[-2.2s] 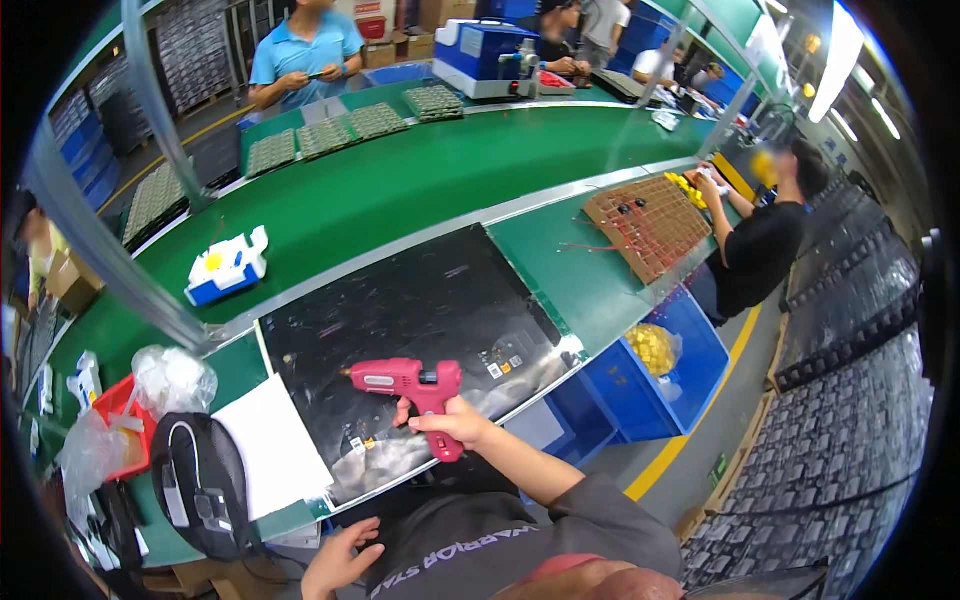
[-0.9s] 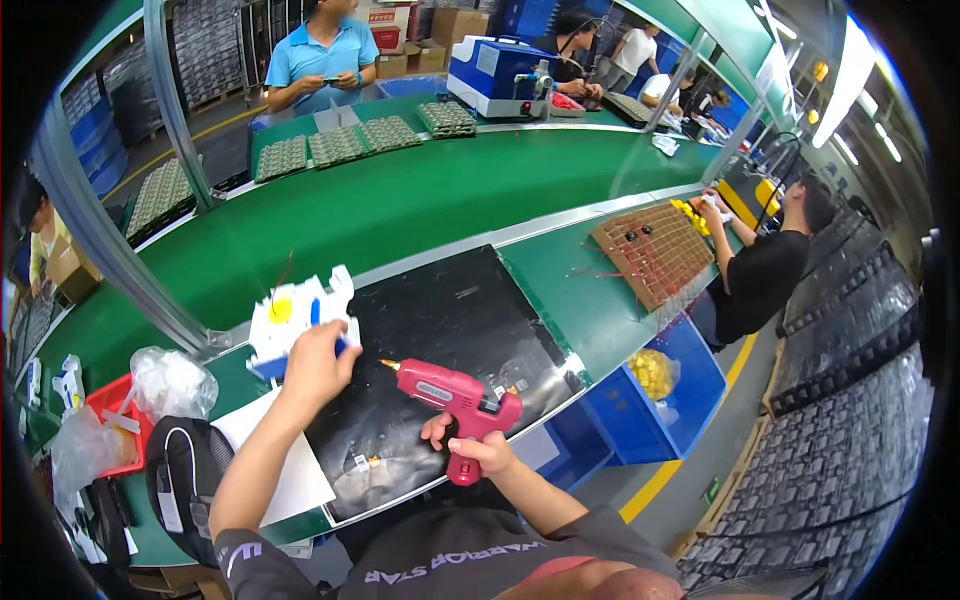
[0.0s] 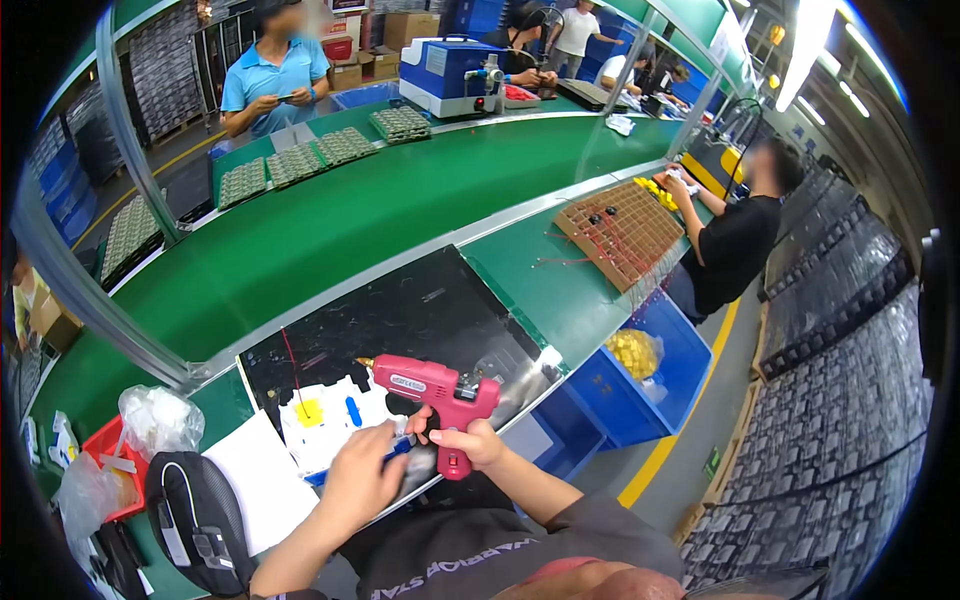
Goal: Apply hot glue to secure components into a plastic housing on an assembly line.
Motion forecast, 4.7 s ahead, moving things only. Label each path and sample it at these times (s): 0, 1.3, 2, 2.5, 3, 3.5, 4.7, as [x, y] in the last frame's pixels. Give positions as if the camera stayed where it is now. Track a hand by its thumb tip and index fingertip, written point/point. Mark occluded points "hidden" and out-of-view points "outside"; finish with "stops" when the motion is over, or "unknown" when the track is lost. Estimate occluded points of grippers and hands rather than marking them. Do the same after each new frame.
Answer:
pink hot glue gun: [442, 394] [436, 391] [416, 394] [374, 410] [377, 409] hidden [386, 404]
white and blue plastic housing: [339, 426] [350, 407] [338, 418] [331, 425] [326, 427] stops
left hand: [397, 458]/[385, 425] [305, 382]/[304, 375] [311, 397]/[312, 394] [315, 403]/[318, 398] stops
right hand: [435, 435]/[422, 414] [428, 439]/[419, 423] [426, 443]/[412, 420] [391, 449]/[386, 434] [390, 447]/[389, 433] unknown

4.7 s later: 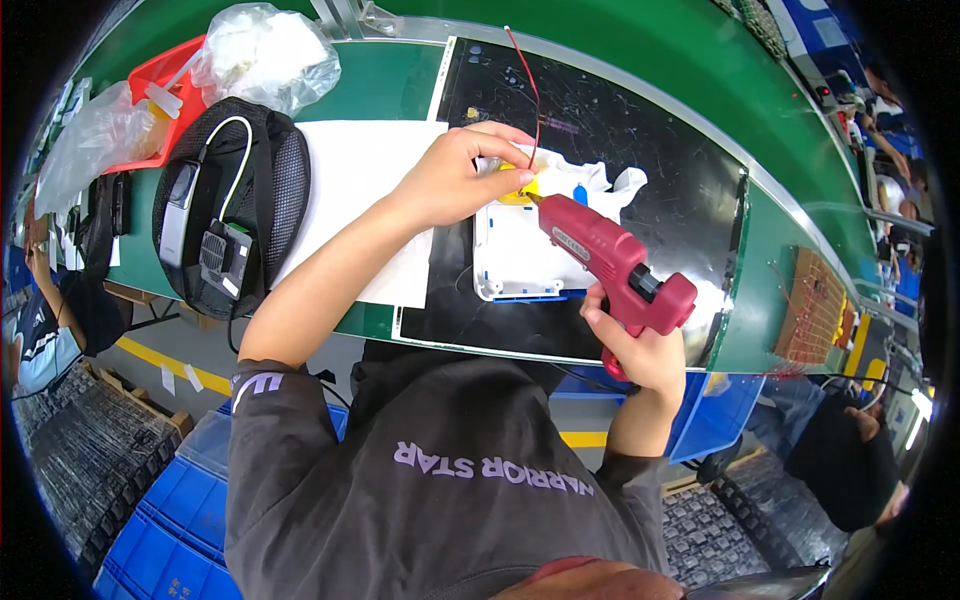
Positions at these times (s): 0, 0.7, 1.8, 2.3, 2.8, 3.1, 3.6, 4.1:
right hand: [588, 316]/[595, 294] [592, 312]/[599, 293] [586, 325]/[591, 302] [591, 325]/[596, 304] [586, 327]/[592, 305] [586, 327]/[592, 303] [586, 329]/[593, 304] [594, 338]/[600, 309]

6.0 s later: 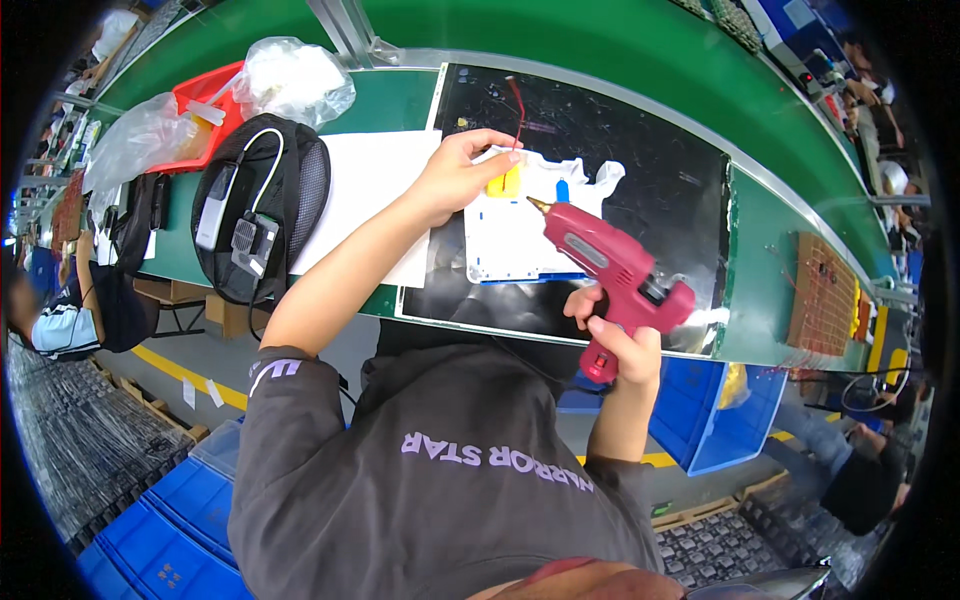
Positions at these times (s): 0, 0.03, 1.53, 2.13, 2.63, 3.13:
pink hot glue gun: [619, 267] [628, 270] [618, 260] [605, 250] [601, 249] [586, 267]
white and blue plastic housing: [533, 220] [533, 220] outside outside outside outside
left hand: [519, 158]/[518, 151] [519, 156]/[519, 149] [447, 38]/[448, 13] [419, 25]/outside [447, 213]/[452, 179] [490, 276]/[496, 250]
right hand: [589, 326]/[593, 290] [601, 331]/[602, 294] [593, 298]/[591, 275] [577, 282]/[577, 255] [565, 277]/[574, 246] [547, 299]/[557, 268]

